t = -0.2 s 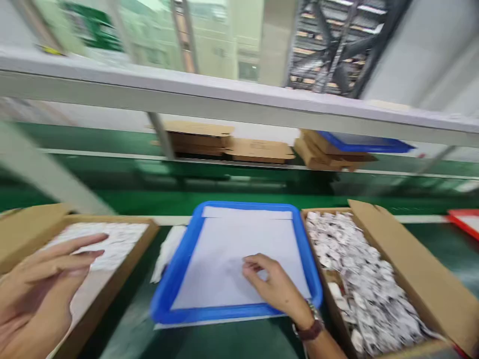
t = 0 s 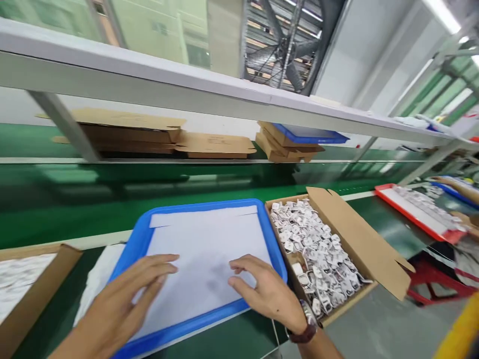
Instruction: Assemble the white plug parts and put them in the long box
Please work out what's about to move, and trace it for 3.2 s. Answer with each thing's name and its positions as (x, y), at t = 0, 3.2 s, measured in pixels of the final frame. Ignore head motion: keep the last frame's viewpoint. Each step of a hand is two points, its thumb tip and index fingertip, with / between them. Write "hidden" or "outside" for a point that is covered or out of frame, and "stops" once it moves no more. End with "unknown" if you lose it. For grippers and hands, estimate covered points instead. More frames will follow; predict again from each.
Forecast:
left hand: (181, 282)/(187, 272) (211, 302)/(217, 285)
right hand: (234, 277)/(231, 264) (287, 223)/(285, 211)

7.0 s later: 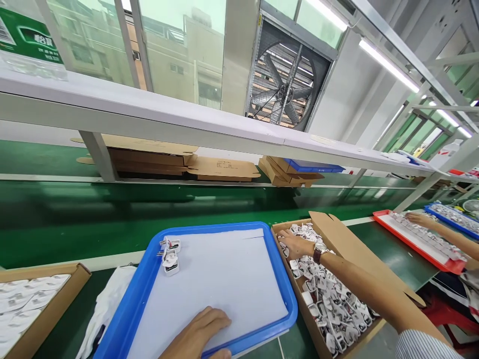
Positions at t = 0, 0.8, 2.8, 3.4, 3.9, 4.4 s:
handful of white plug parts: hidden (261, 230) (187, 249) stops
handful of white plug parts: hidden hidden hidden (259, 230) (207, 247) (207, 247)

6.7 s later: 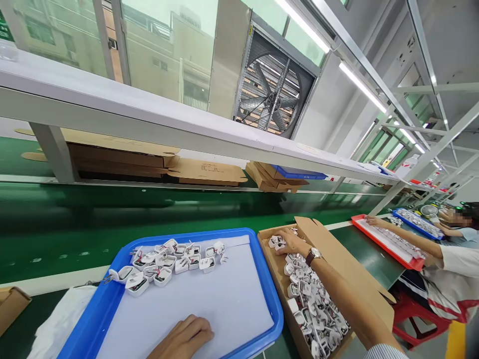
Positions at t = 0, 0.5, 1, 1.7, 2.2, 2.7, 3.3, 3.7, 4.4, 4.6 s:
handful of white plug parts: (277, 242) (278, 237) (278, 231) (239, 247) stops
handful of white plug parts: hidden hidden hidden hidden hidden (279, 259) (275, 236) (166, 308) (179, 293) (179, 293)

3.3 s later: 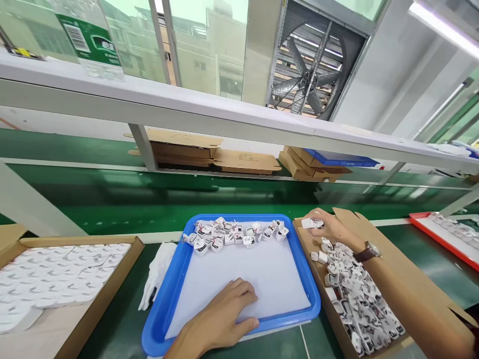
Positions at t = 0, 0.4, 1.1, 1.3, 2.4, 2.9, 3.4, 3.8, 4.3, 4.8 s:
handful of white plug parts: (311, 223) (220, 267) (229, 258) stops
handful of white plug parts: hidden hidden (319, 254) (318, 253) (259, 251) stops
white plug: hidden hidden hidden hidden (208, 264) (238, 265) (239, 267) (241, 266) (239, 268) (245, 274)
left hand: (257, 323)/(262, 307) outside/(260, 312) (238, 309)/(242, 283) (235, 309)/(240, 284) (214, 269)/(215, 243) (242, 273)/(245, 253) (239, 266)/(244, 260) (239, 268)/(243, 256) (240, 276)/(243, 262) (240, 282)/(247, 267)
right hand: (305, 230)/(300, 224) (222, 279)/(214, 270) (314, 245)/(311, 237) (310, 248)/(307, 243) (268, 271)/(263, 242) (252, 274)/(248, 259) (250, 284)/(243, 269) (254, 274)/(246, 266) (253, 278)/(242, 271) (250, 280)/(244, 265)

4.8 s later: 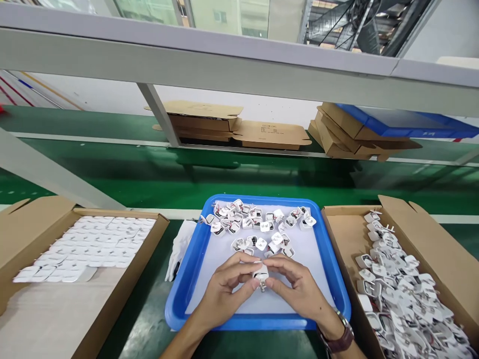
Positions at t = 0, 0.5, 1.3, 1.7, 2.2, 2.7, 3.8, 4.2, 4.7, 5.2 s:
left hand: (255, 282)/(264, 268) (256, 279)/(265, 265) (257, 281)/(268, 267) (258, 285)/(270, 271) (257, 281)/(268, 269) (258, 277)/(269, 267) (259, 279)/(272, 267) (260, 274)/(269, 266) (262, 276)/(271, 266) (267, 282)/(269, 252)
right hand: (267, 281)/(261, 262) (267, 279)/(260, 264) (267, 279)/(258, 267) (269, 280)/(260, 269) (267, 279)/(259, 267) (265, 278)/(261, 267) (267, 276)/(261, 270) (266, 277)/(260, 266) (266, 278)/(263, 269) (273, 265)/(265, 255)

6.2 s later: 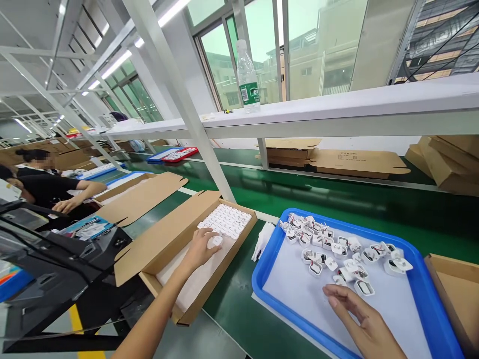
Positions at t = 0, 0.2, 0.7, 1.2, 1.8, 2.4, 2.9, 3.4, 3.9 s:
white plug: hidden hidden hidden (362, 280) (345, 282) (336, 279) (327, 279) stops
left hand: (222, 243)/(219, 237) (222, 240)/(220, 234) (237, 236)/(235, 227) (317, 277)/(326, 277) (345, 298)/(348, 278) (339, 290)/(347, 271) (325, 278)/(332, 274) (325, 276)/(332, 270) (323, 278)/(332, 267)
right hand: (331, 302)/(328, 288) (332, 302)/(328, 287) (355, 285)/(352, 273) (360, 285)/(367, 267) (349, 288)/(348, 271) (344, 291)/(343, 281) (334, 293)/(334, 280) (332, 289)/(329, 276) (330, 290)/(325, 275)

